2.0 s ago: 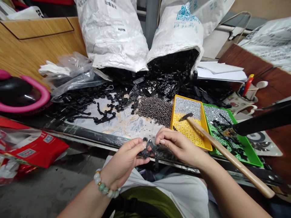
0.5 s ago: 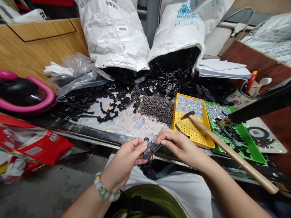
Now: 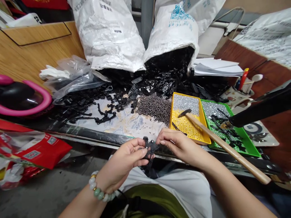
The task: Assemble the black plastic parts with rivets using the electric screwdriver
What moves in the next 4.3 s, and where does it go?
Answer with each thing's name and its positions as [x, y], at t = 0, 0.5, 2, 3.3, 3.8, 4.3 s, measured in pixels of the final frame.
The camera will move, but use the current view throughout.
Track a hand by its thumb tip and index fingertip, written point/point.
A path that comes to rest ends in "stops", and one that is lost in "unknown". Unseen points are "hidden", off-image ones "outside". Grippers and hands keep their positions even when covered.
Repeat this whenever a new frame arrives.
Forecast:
black plastic linkage assembly: [151, 149] [152, 148] [158, 140] [135, 132] stops
black electric screwdriver: [266, 111] [266, 111] outside [172, 102] [166, 97] [163, 98]
left hand: [149, 149]/[148, 147] [150, 146]/[149, 146] [159, 142]/[155, 136] [136, 135]/[132, 131] stops
right hand: [162, 141]/[157, 146] [162, 139]/[158, 145] [271, 95]/[286, 91] [158, 103]/[160, 98] [156, 97]/[157, 94] [153, 100]/[153, 97]

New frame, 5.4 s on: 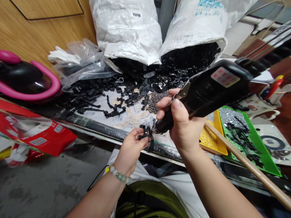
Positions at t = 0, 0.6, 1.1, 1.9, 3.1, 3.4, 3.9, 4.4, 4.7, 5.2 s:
black electric screwdriver: [205, 94] [203, 100] [206, 105] [209, 113] [204, 106] [203, 107] [206, 112] [205, 111] [202, 114] [198, 123]
right hand: [173, 99]/[171, 94] [169, 105]/[169, 100] [176, 107]/[175, 99] [189, 110]/[189, 103] [173, 109]/[172, 99] [170, 111]/[169, 102] [172, 115]/[172, 103] [175, 114]/[175, 103] [171, 116]/[171, 106] [163, 126]/[166, 111]

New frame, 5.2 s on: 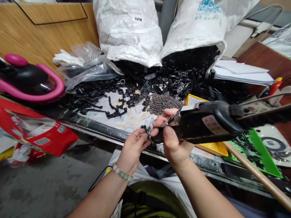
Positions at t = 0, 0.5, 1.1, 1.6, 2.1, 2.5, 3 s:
black plastic linkage assembly: [148, 131] [148, 133] [149, 132] [152, 134] [163, 141] [163, 145] [164, 141]
black electric screwdriver: [198, 124] [250, 106] [266, 112] [267, 114] [264, 126] [246, 119] [249, 115]
left hand: [150, 133]/[148, 131] [142, 133]/[143, 132] [141, 130]/[144, 131] [148, 136]/[147, 132] [157, 140]/[159, 137] [161, 142]/[163, 139] [160, 138]/[162, 136]
right hand: [164, 126]/[167, 112] [229, 100]/[236, 94] [250, 106]/[263, 103] [253, 108]/[262, 104] [284, 126]/[248, 112] [245, 126]/[221, 110] [263, 119]/[238, 95]

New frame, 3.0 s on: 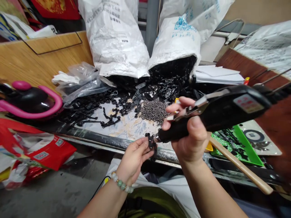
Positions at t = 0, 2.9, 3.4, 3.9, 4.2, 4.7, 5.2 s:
black plastic linkage assembly: [152, 143] hidden hidden [157, 139] [157, 141] [147, 146] [148, 150]
black electric screwdriver: [214, 113] [251, 103] stops
black plastic link strip: hidden hidden hidden hidden [200, 138] [163, 148] [155, 145]
right hand: [193, 115]/[184, 100] [240, 142]/[241, 144] [238, 146]/[239, 148] [269, 153]/[270, 153] [212, 150]/[216, 154] [175, 147]/[170, 148] [161, 144]/[159, 150]

